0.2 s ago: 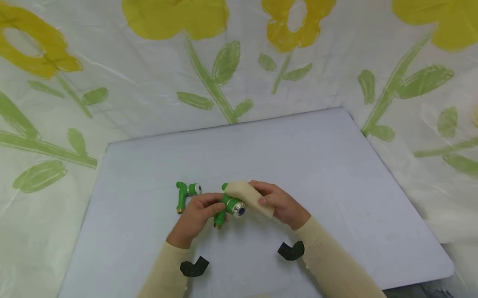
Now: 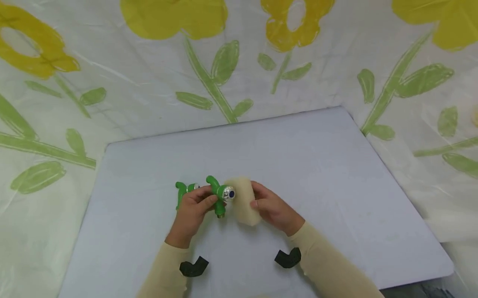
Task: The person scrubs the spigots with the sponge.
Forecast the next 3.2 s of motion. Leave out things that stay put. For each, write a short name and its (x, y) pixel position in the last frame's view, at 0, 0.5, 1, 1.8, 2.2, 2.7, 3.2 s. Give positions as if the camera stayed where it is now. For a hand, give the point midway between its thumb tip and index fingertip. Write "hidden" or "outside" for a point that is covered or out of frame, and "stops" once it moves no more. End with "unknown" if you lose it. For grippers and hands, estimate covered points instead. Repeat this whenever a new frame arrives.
green spigot with chrome nozzle: (220, 193) (218, 189) (219, 190) (212, 187) (210, 188) (215, 190) (215, 189)
beige sponge: (244, 201) (242, 189) (241, 184) (236, 190) (236, 189) (237, 183) (236, 182)
left hand: (217, 196) (216, 194) (216, 195) (210, 192) (207, 192) (211, 194) (212, 193)
right hand: (242, 193) (240, 186) (239, 180) (234, 185) (234, 183) stops

